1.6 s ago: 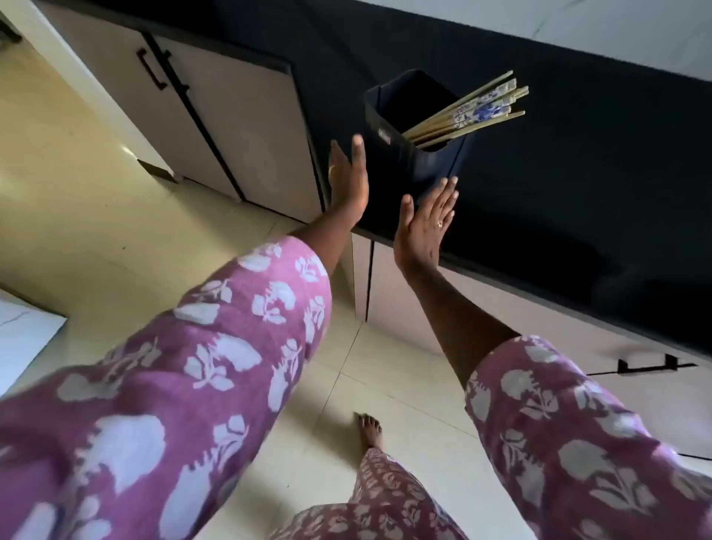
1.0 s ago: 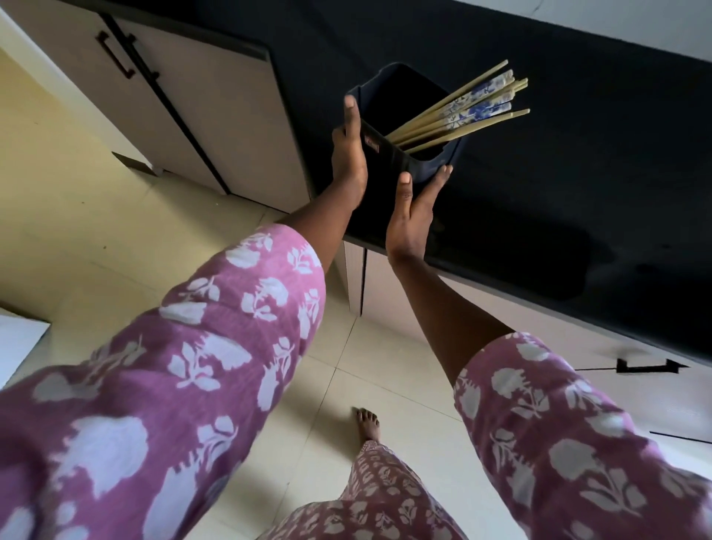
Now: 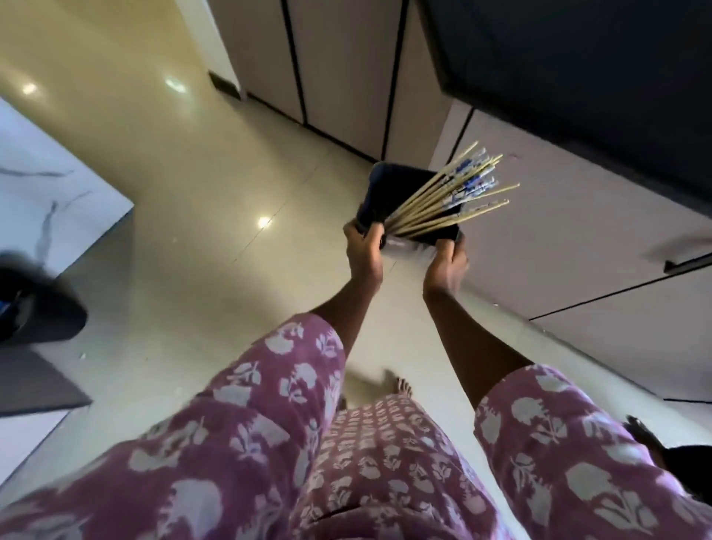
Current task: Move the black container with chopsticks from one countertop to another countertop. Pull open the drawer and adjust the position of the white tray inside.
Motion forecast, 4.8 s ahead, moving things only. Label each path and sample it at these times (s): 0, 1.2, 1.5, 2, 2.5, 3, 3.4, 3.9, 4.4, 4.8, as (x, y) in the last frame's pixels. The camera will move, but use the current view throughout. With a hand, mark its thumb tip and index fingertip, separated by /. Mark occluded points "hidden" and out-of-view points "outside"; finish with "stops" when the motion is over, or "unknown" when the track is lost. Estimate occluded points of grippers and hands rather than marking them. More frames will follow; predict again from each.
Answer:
black ribbed container: (411, 208) outside outside outside hidden hidden hidden hidden hidden hidden
bunch of wooden chopsticks: (443, 194) outside outside outside hidden hidden hidden hidden hidden hidden
left hand: (381, 226)/(372, 227) outside outside outside unknown
right hand: (447, 242)/(448, 225) outside outside outside unknown

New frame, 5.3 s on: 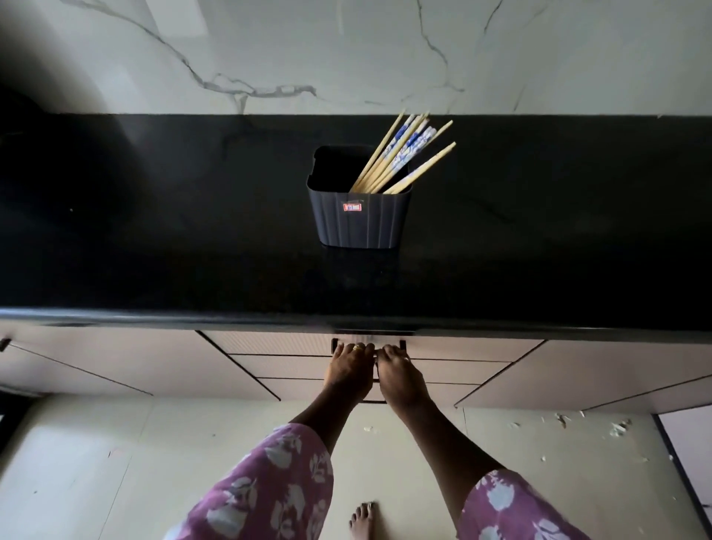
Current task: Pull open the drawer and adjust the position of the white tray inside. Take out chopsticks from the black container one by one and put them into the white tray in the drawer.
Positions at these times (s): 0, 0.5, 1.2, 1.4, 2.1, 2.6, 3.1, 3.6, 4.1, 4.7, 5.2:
drawer with ribbed front and black handle: (369, 345) (369, 356) (373, 493) outside outside outside stops
white slotted tray: hidden hidden (369, 389) (369, 389) (369, 389) (369, 443) (370, 420) (380, 460) (380, 464) (382, 447) (382, 447)
left hand: (367, 356)/(370, 340) (368, 396)/(369, 388) (350, 489)/(344, 449) (351, 523)/(334, 477) outside (323, 489)/(307, 490) (295, 473)/(295, 442) (280, 501)/(292, 451) (283, 508)/(288, 452) (272, 328)/(268, 291) (322, 171)/(317, 187)
right hand: (370, 409)/(374, 388) (389, 370)/(382, 361) outside outside outside (444, 455)/(449, 448) (446, 394)/(446, 396) (481, 500)/(470, 493) (485, 516)/(471, 522) (459, 339)/(467, 318) (395, 191)/(418, 189)

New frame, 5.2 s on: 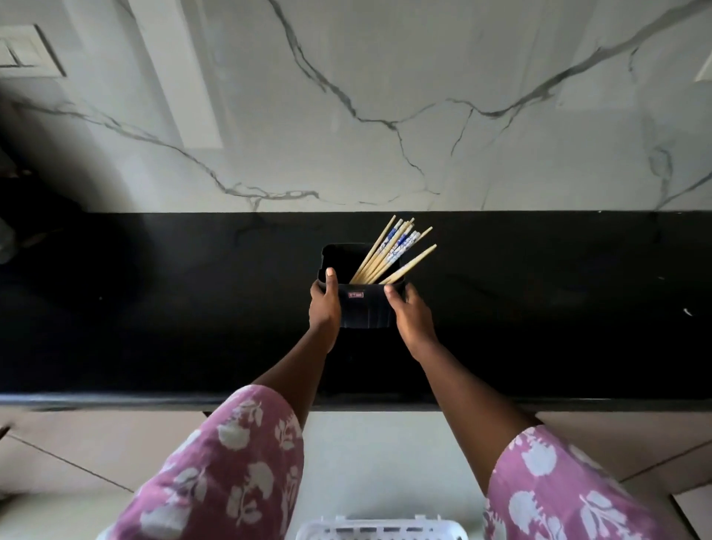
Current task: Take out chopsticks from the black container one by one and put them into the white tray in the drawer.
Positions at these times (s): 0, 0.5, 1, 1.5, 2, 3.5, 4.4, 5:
black ribbed container: (363, 288) (420, 300) stops
wooden chopstick with blue-white end: (409, 265) (473, 278) (479, 278) (479, 269) (526, 250) outside outside outside
bunch of wooden chopsticks: (384, 252) (443, 263) stops
left hand: (328, 270)/(322, 280) (387, 282)/(379, 289) (374, 295)/(357, 294) (311, 351)/(291, 336) (296, 398)/(282, 372) (312, 375)/(297, 346) stops
right hand: (388, 286)/(406, 282) (462, 292)/(460, 291) (470, 273)/(470, 283) (478, 270)/(483, 281) (550, 233)/(539, 245) outside outside (393, 468)/(387, 476)

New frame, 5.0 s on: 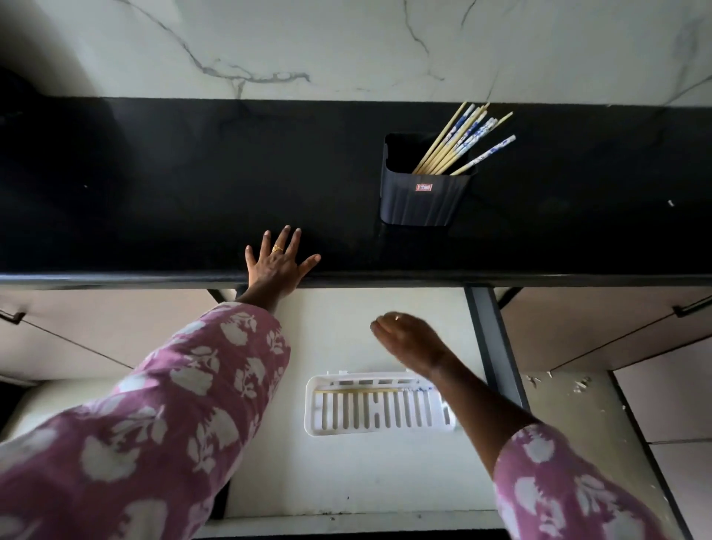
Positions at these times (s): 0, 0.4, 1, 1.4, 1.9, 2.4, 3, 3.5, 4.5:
wooden chopstick with blue-white end: (483, 156) (483, 156) (474, 151) (478, 147) (502, 105) (410, 165) (385, 244) (377, 372) (377, 397)
left hand: (316, 255)/(296, 228) (315, 258)/(297, 229) (315, 259)/(295, 230) (316, 258)/(296, 230) (374, 207)/(363, 214) (385, 127)/(399, 117) (372, 196)/(386, 198) (314, 236)/(286, 233) (337, 261)/(295, 232)
right hand: (391, 329)/(385, 337) (465, 185)/(467, 182) (475, 138)/(482, 148) (479, 132)/(484, 141) (552, 73)/(547, 83) (463, 195)/(455, 203) (385, 247)/(380, 240) (374, 369)/(371, 376) (394, 432)/(380, 418)

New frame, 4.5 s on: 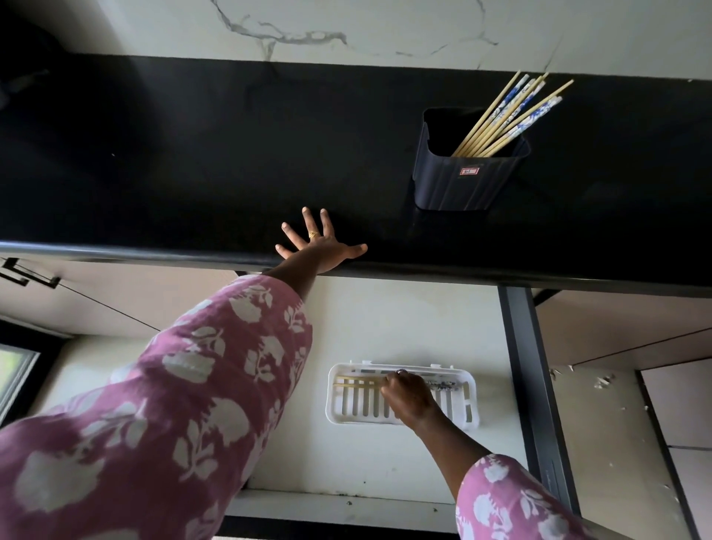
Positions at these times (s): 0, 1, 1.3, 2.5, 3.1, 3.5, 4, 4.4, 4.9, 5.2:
wooden chopstick with blue-white end: (521, 128) (521, 128) (516, 128) (482, 128) (429, 216) (397, 346) (390, 399) (392, 393) (401, 395) (396, 391)
left hand: (368, 248)/(325, 213) (367, 243)/(324, 210) (367, 244)/(324, 210) (461, 71)/(483, 59) (424, 158)/(433, 159) (351, 226)/(329, 224) (361, 251)/(326, 220) stops
right hand: (415, 424)/(401, 409) (539, 120)/(553, 114) (539, 98)/(545, 114) (537, 198)/(516, 204) (422, 226)/(425, 219) (398, 352)/(395, 352) (392, 390)/(393, 389) (411, 452)/(405, 429) (416, 396)/(406, 394) (410, 390)/(398, 390)

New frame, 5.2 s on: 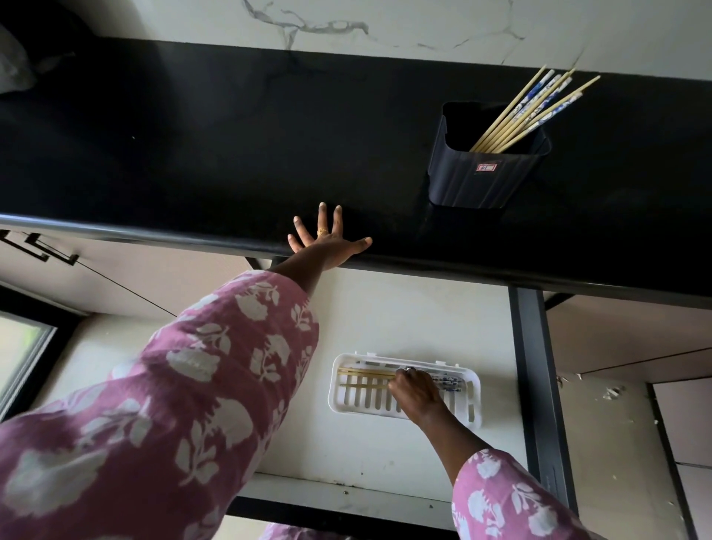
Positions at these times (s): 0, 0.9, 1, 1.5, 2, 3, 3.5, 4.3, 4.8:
wooden chopstick with blue-white end: hidden (544, 117) (544, 117) (534, 123) (529, 127) (546, 129) (493, 159) (402, 355) (392, 393)
left hand: (372, 241)/(339, 208) (375, 234)/(344, 220) (373, 233)/(341, 216) (371, 236)/(339, 214) (371, 238)/(338, 209) (459, 103)/(452, 109) (466, 91)/(496, 79) (362, 220)/(340, 212) (381, 245)/(343, 209)
right hand: (413, 386)/(401, 385) (469, 287)/(458, 293) (482, 242)/(476, 245) (572, 90)/(580, 107) (553, 99)/(559, 111) (640, 173)/(646, 185) (521, 193)/(520, 211) (404, 358)/(397, 359) (403, 392)/(399, 395)

